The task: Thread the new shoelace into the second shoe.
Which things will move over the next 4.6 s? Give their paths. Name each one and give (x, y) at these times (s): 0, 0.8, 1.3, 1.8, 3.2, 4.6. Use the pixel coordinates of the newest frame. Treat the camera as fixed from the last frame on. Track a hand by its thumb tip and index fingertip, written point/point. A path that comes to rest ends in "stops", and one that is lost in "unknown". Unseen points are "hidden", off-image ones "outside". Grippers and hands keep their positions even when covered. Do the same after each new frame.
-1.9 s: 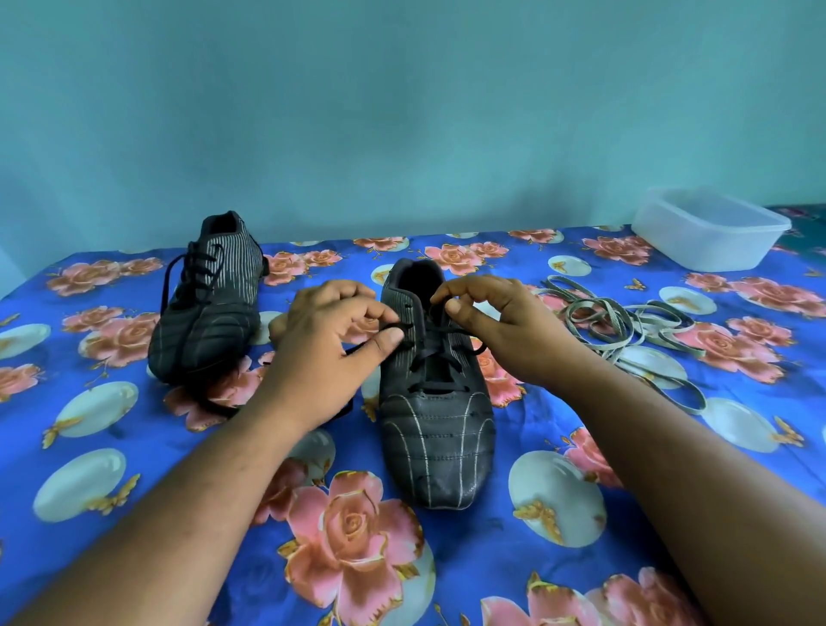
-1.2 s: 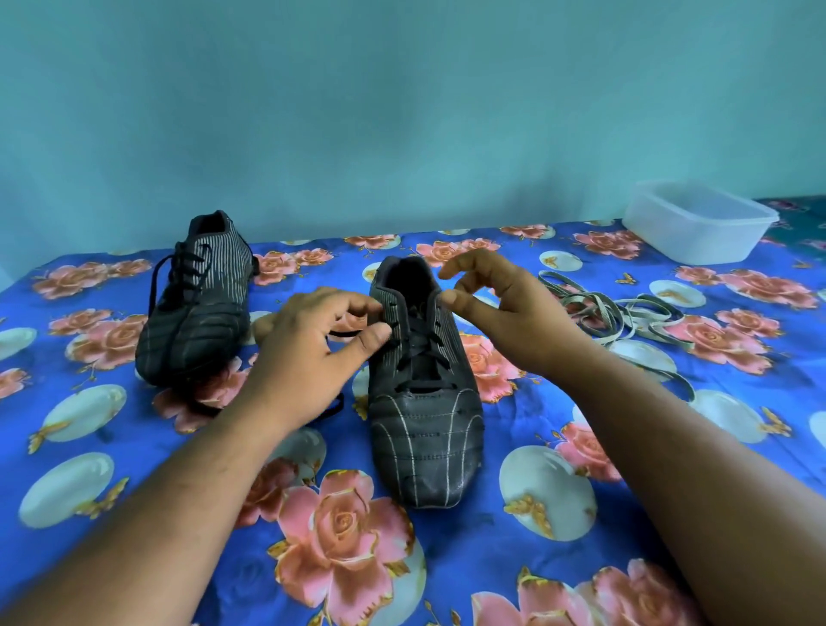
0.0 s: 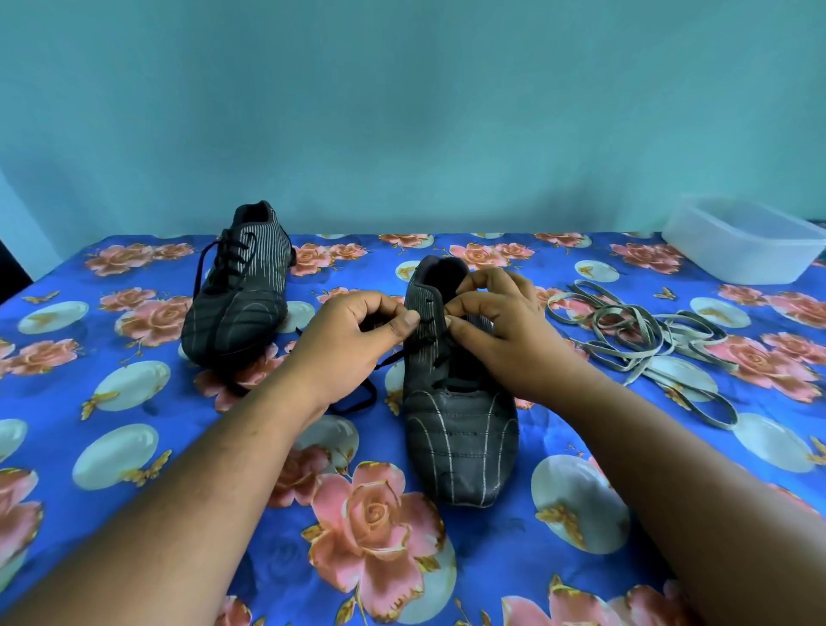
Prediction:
black shoelace: (423, 345) (440, 348) (439, 350) (438, 349) (425, 343) (417, 343)
left hand: (416, 318)/(413, 328) (444, 304)/(422, 335) (431, 314)/(420, 323) (428, 312)/(419, 323) (387, 322)/(387, 321) (343, 329)/(339, 322)
right hand: (443, 320)/(439, 321) (437, 319)/(442, 325) (443, 321)/(439, 321) (441, 321)/(435, 321) (467, 306)/(445, 307) (487, 305)/(455, 292)

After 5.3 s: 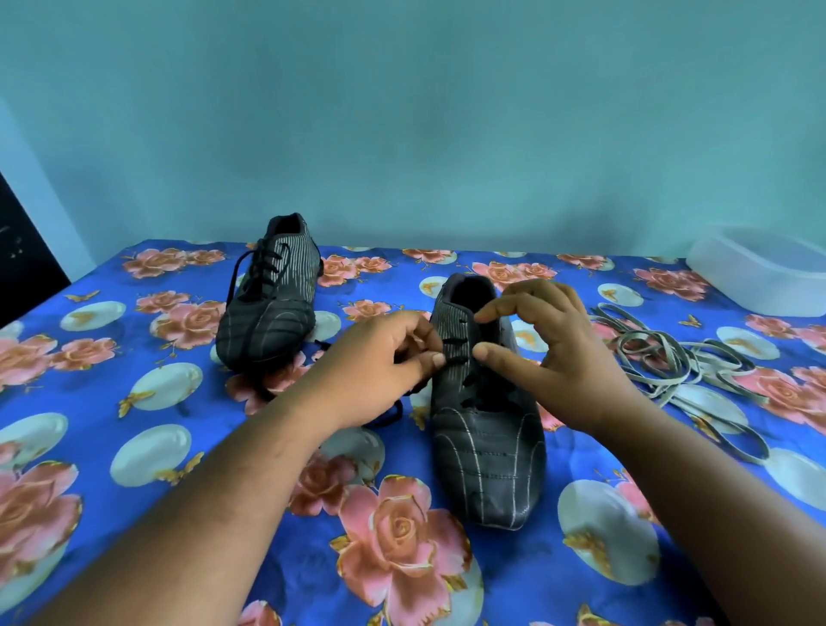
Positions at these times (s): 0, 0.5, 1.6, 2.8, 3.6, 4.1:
black shoelace: (454, 361) (435, 357) (497, 348) (493, 347) (492, 351) (497, 328)
left hand: (442, 356)/(433, 356) (437, 322)/(442, 314) (473, 348)/(473, 356) (463, 338)/(461, 346) (482, 342)/(479, 349) (436, 335)/(426, 351)
right hand: (480, 344)/(479, 317) (457, 356)/(465, 358) (604, 306)/(610, 306) (533, 311)/(525, 298) (496, 342)/(482, 357) (594, 291)/(589, 314)

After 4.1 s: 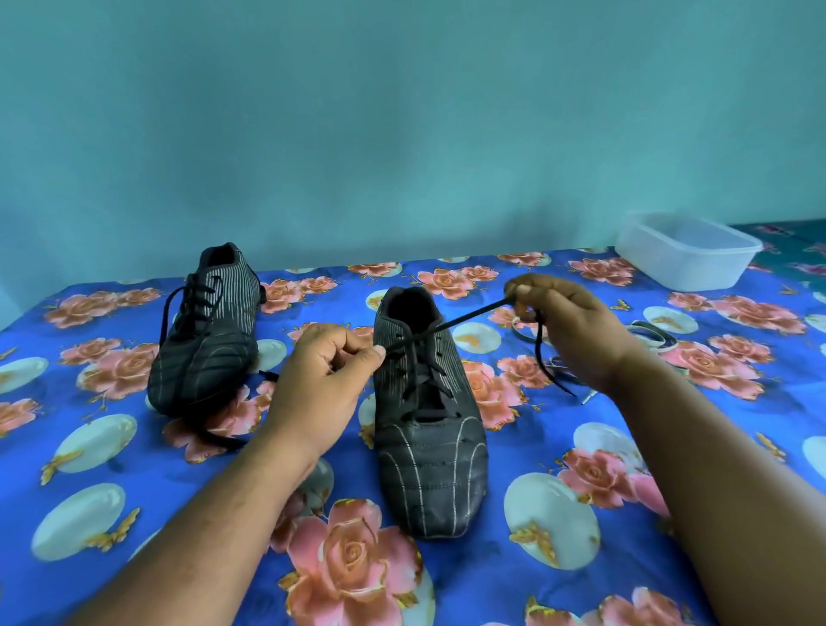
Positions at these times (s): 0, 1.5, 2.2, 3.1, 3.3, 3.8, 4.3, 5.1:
black shoelace: (431, 338) (424, 359) (436, 361) (439, 364) (438, 367) (437, 368) (432, 365) (443, 361)
left hand: (375, 352)/(365, 370) (403, 345)/(406, 356) (441, 343)/(439, 322) (415, 353)/(417, 347) (408, 350)/(406, 351) (418, 356)/(424, 348) (414, 350)/(424, 341) (417, 393)/(381, 315)
right hand: (516, 293)/(515, 314) (446, 340)/(449, 354) (439, 341)/(442, 342) (447, 337)/(421, 325) (453, 335)/(431, 324) (449, 350)/(452, 340) (442, 357)/(442, 348) (559, 282)/(552, 287)

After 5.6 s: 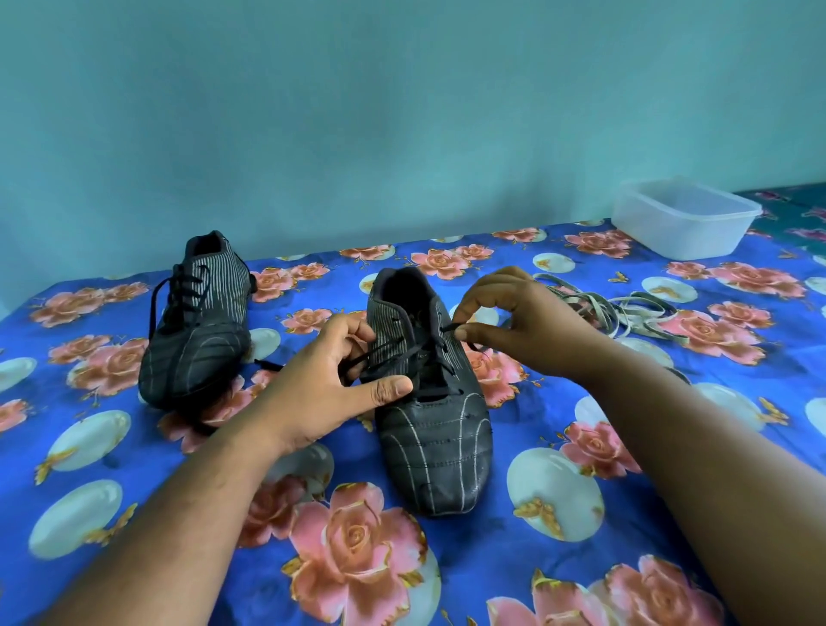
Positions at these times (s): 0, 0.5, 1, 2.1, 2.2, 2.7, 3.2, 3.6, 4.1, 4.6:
left hand: (413, 383)/(375, 346) (400, 372)/(378, 359) (366, 323)/(360, 338) (423, 339)/(417, 327) (422, 335)/(421, 329) (414, 331)/(415, 330) (391, 339)/(388, 331) (368, 336)/(369, 349) (383, 343)/(367, 355) (393, 329)/(397, 287)
right hand: (454, 334)/(458, 325) (509, 289)/(510, 273) (456, 315)/(457, 314) (444, 327)/(445, 320) (445, 330)/(448, 319) (446, 325)/(450, 327) (456, 313)/(460, 320) (457, 312)/(469, 321) (476, 290)/(483, 301) (486, 331)/(486, 327)

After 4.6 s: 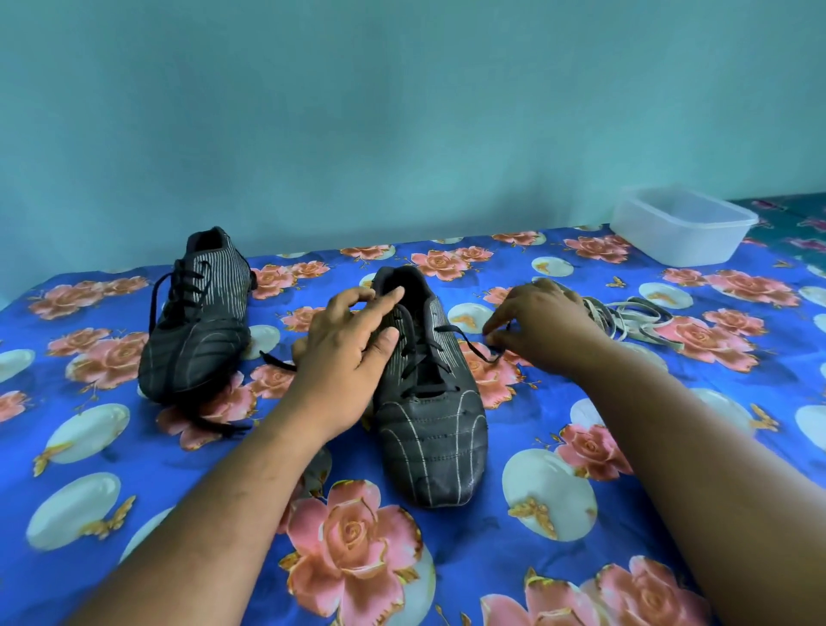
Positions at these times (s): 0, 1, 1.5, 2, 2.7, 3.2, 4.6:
black pinstriped soccer shoe: (427, 394) (440, 423) stops
left hand: (393, 329)/(398, 288) (393, 338)/(405, 318) (394, 336)/(395, 313) (401, 344)/(398, 321) (393, 342)/(391, 319) (393, 343)/(396, 324) (403, 337)/(394, 344)
right hand: (485, 333)/(484, 328) (426, 317)/(424, 316) (412, 334)/(407, 337) (416, 333)/(406, 319) (411, 336)/(409, 318) (420, 330)/(406, 302) (441, 313)/(432, 326)

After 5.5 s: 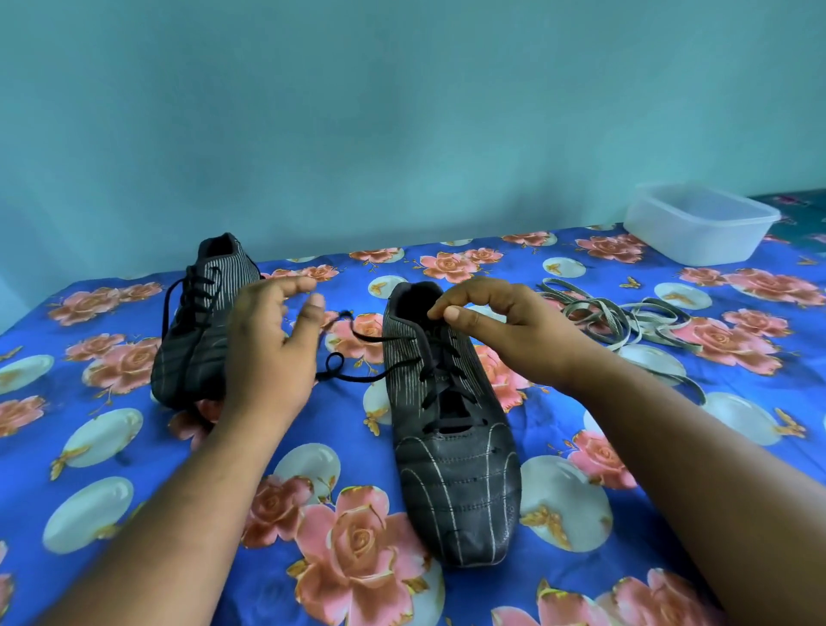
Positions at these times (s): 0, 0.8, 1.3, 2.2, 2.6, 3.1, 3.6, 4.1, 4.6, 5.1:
black shoelace: (419, 361) (438, 367) (431, 374) (431, 374) (429, 369) (404, 363) (407, 361) (408, 362) (396, 352) (436, 345)
left hand: (316, 296)/(317, 289) (391, 344)/(390, 343) (394, 331)/(403, 357) (414, 333)/(401, 356) (397, 334)/(402, 341) (350, 349)/(359, 349) (310, 355)/(322, 348) (402, 368)/(386, 353) (376, 317)/(386, 319) (417, 359)/(425, 352)
right hand: (447, 314)/(436, 321) (459, 336)/(470, 343) (440, 351)/(445, 348) (423, 340)/(418, 339) (421, 340)/(415, 338) (430, 322)/(428, 330) (451, 308)/(441, 318) (421, 354)/(420, 325) (413, 346)/(414, 350) (437, 308)/(442, 314)

